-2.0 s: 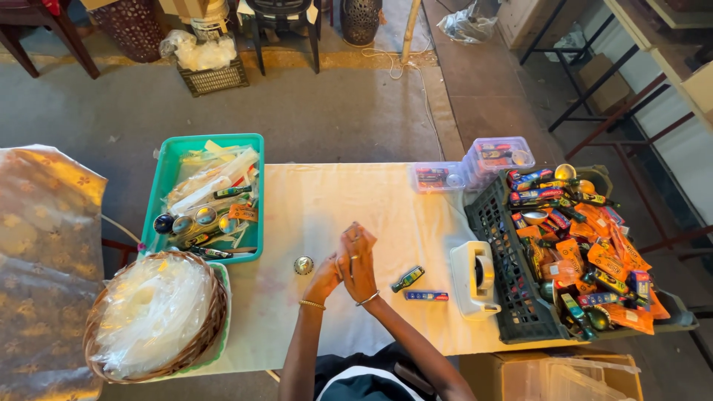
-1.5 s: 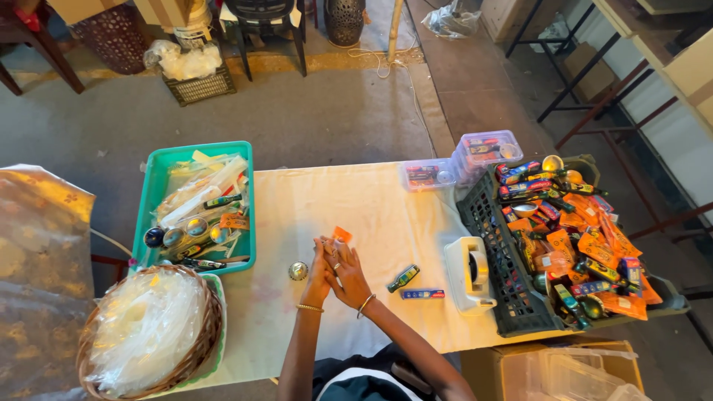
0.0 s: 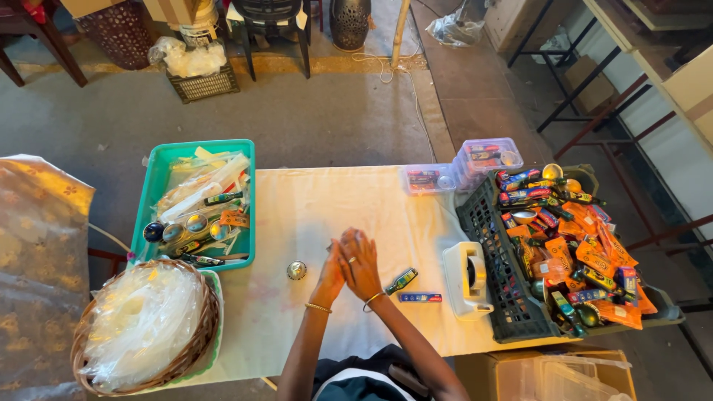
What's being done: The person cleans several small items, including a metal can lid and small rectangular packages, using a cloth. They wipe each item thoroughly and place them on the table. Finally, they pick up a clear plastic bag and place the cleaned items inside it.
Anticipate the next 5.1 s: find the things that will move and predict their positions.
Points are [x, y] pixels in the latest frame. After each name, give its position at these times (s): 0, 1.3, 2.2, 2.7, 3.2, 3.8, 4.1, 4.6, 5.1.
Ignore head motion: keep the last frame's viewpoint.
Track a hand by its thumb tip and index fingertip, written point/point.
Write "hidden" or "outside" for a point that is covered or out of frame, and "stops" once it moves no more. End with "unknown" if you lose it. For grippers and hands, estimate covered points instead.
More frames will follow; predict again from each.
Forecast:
small orange packet: hidden [335, 267] [340, 263] [360, 264] [340, 257] [334, 263] [331, 266] stops
small brown cloth: [352, 236] hidden [359, 237] [334, 252] [361, 247] [339, 247] [343, 241] hidden hidden
left hand: [332, 240]/[351, 237] [326, 246]/[341, 247] [340, 256]/[347, 252] [332, 248]/[345, 247] [342, 251]/[347, 251] [306, 245]/[337, 244] [308, 245]/[331, 239] [324, 252]/[308, 240] [315, 244]/[346, 242]
right hand: [341, 260]/[342, 238] [345, 253]/[344, 240] [353, 251]/[351, 237] [337, 262]/[339, 247] [359, 248]/[358, 237] [331, 266]/[326, 251] [336, 262]/[333, 243] [332, 259]/[328, 247] [331, 255]/[340, 233]

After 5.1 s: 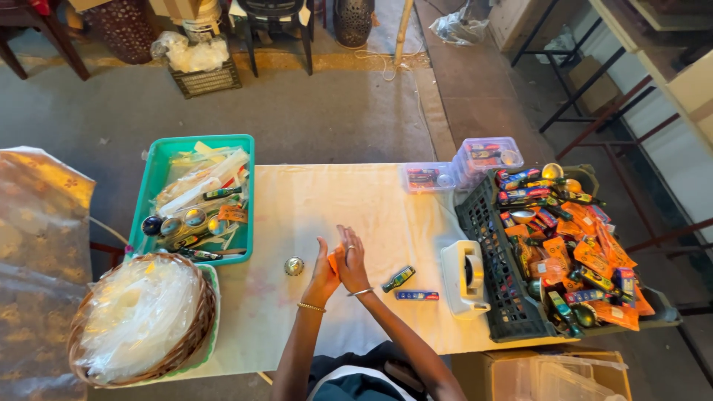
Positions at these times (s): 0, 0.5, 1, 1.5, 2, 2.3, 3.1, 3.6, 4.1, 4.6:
small orange packet: [334, 262] [344, 243] [350, 243] [354, 270] [316, 260] [311, 270] stops
dark green miniature bottle: [399, 278] [399, 278] [399, 278] [399, 278] [402, 276] [389, 285] [362, 252] [348, 250] [343, 258] [337, 243]
small brown cloth: hidden hidden hidden [358, 262] [413, 259] [391, 261] [378, 248] [364, 237] [350, 258] [382, 246]
left hand: [318, 237]/[349, 236] [309, 237]/[339, 233] [315, 238]/[338, 236] [355, 255]/[356, 266] [327, 257]/[313, 248] [349, 268]/[340, 262] [347, 250]/[350, 248] [335, 247]/[337, 246] [347, 251]/[344, 253] [319, 241]/[319, 243]
right hand: [334, 248]/[344, 227] [308, 276]/[315, 242] [323, 268]/[324, 246] [351, 255]/[351, 257] [397, 270]/[415, 261] [384, 277]/[390, 261] [378, 237]/[377, 243] [350, 252]/[358, 236] [341, 264]/[346, 243] [379, 240]/[390, 222]

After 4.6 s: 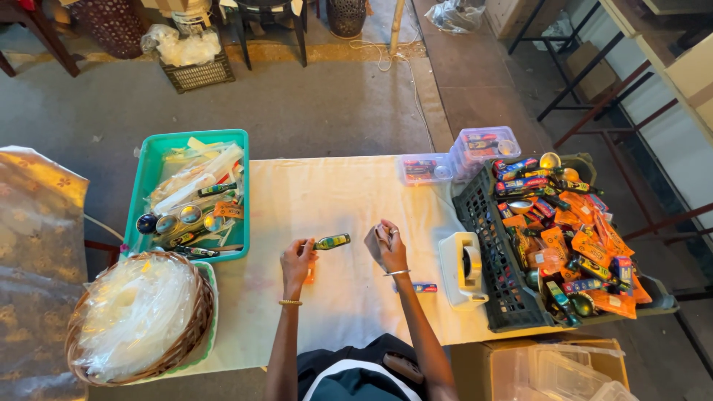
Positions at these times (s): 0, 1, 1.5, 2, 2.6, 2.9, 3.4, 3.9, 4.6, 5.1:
dark green miniature bottle: [330, 242] [329, 256] [324, 256] [333, 252] [328, 255] [338, 255] [346, 254] [334, 238] [334, 250] [335, 259]
small brown cloth: [375, 243] [342, 277] [342, 259] [344, 260] [344, 261] [354, 256] [359, 250] [352, 244] [334, 232] [348, 253]
left hand: [313, 239]/[313, 241] [335, 250]/[335, 250] [319, 242]/[318, 250] [334, 246]/[332, 244] [323, 240]/[323, 244] [331, 245]/[336, 254] [335, 244]/[338, 252] [342, 249]/[338, 240] [329, 248]/[337, 252] [344, 259]/[340, 250]
right hand: [373, 237]/[384, 219] [341, 259]/[344, 271] [332, 273]/[343, 255] [336, 265]/[345, 249] [335, 270]/[339, 253] [347, 253]/[356, 243] [363, 243]/[365, 242] [350, 248]/[348, 245] [335, 260]/[333, 238] [347, 247]/[347, 247]

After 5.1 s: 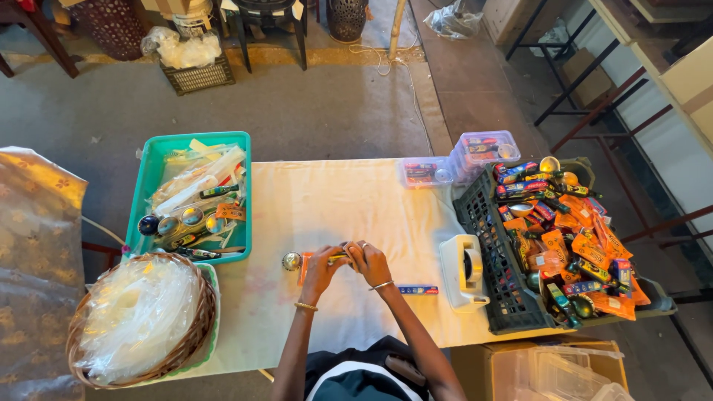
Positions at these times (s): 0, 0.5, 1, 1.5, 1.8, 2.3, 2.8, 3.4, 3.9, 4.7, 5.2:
dark green miniature bottle: [339, 258] [333, 254] [340, 258] [349, 250] [351, 255] [349, 255] [345, 238] [378, 254] [378, 268] [376, 273] [376, 251]
small brown cloth: [351, 253] [350, 262] [354, 255] [369, 230] [368, 246] [364, 250] [376, 241] [378, 241] [398, 247] [393, 251] [373, 250]
left hand: [348, 259]/[343, 250] [340, 251]/[337, 245] [341, 250]/[341, 247] [338, 247]/[340, 250] [349, 254]/[350, 249] [349, 252]/[346, 247] [345, 248]/[343, 236] [376, 270]/[373, 249] [367, 264]/[374, 279] [366, 273]/[373, 287] [372, 274]/[367, 273]
right hand: [351, 247]/[350, 247] [350, 254]/[354, 253] [357, 248]/[361, 248] [383, 240]/[372, 244] [373, 242]/[372, 244] [371, 246]/[370, 248] [397, 246]/[383, 249] [389, 239]/[385, 239] [408, 236]/[397, 244] [406, 236]/[396, 247] [369, 246]/[366, 246]

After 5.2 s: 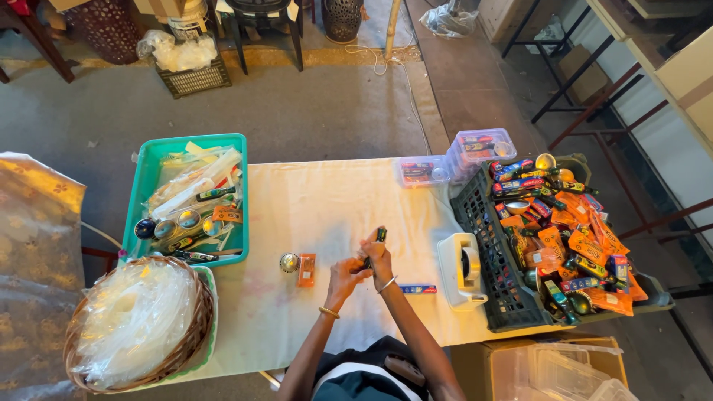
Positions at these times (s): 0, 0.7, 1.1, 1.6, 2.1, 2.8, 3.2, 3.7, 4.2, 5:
dark green miniature bottle: [374, 247] [378, 263] [377, 262] [374, 243] [374, 261] [381, 246] [369, 263] [345, 248] [345, 253] [350, 259]
small brown cloth: [371, 246] [392, 248] [397, 246] [362, 244] [396, 242] [374, 243] [392, 240] [352, 262] stops
left hand: [371, 270]/[366, 269] [362, 270]/[365, 264] [368, 276]/[366, 259] [357, 255]/[351, 244] [350, 261]/[353, 260] [359, 260]/[365, 261] [356, 264]/[362, 273] [341, 245]/[339, 232] [342, 249]/[334, 251] [354, 263]/[350, 256]
right hand: [367, 242]/[364, 242] [407, 232]/[398, 243] [413, 235]/[403, 242] [360, 242]/[357, 243] [397, 231]/[395, 240] [373, 238]/[371, 240] [385, 234]/[381, 235] [341, 267]/[343, 262] [353, 258]/[360, 247] [345, 270]/[348, 261]

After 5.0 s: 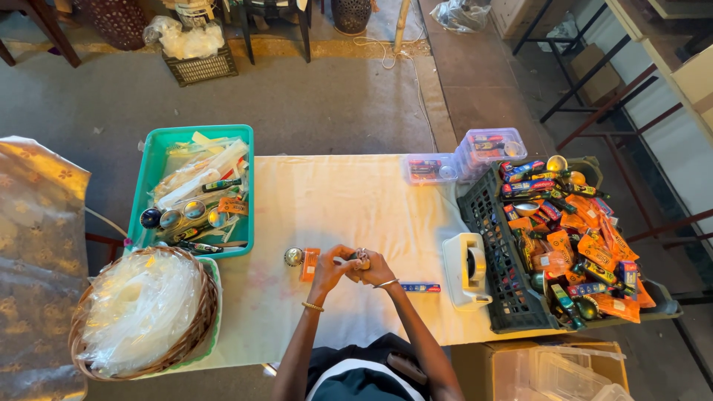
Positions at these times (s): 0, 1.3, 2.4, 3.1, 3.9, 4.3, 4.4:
dark green miniature bottle: [355, 258] [357, 263] [338, 257] [319, 252] stops
small blue and red box: [420, 287] [420, 287] [420, 287] [373, 254] [349, 250] [343, 249] [338, 248]
small brown cloth: [362, 260] [372, 262] [384, 268] [376, 259] [367, 243] [353, 258] [355, 257]
left hand: [359, 262]/[355, 255] [349, 254]/[349, 268] [323, 255]/[322, 258] [352, 267]/[352, 263] [345, 253]/[347, 250] [346, 253]/[341, 254] [340, 250]/[337, 252]
right hand: [349, 268]/[353, 260] [366, 251]/[373, 252] [380, 272]/[386, 268] [367, 257]/[374, 250] [370, 237]/[374, 240] [342, 269]/[353, 249] [345, 266]/[356, 248]

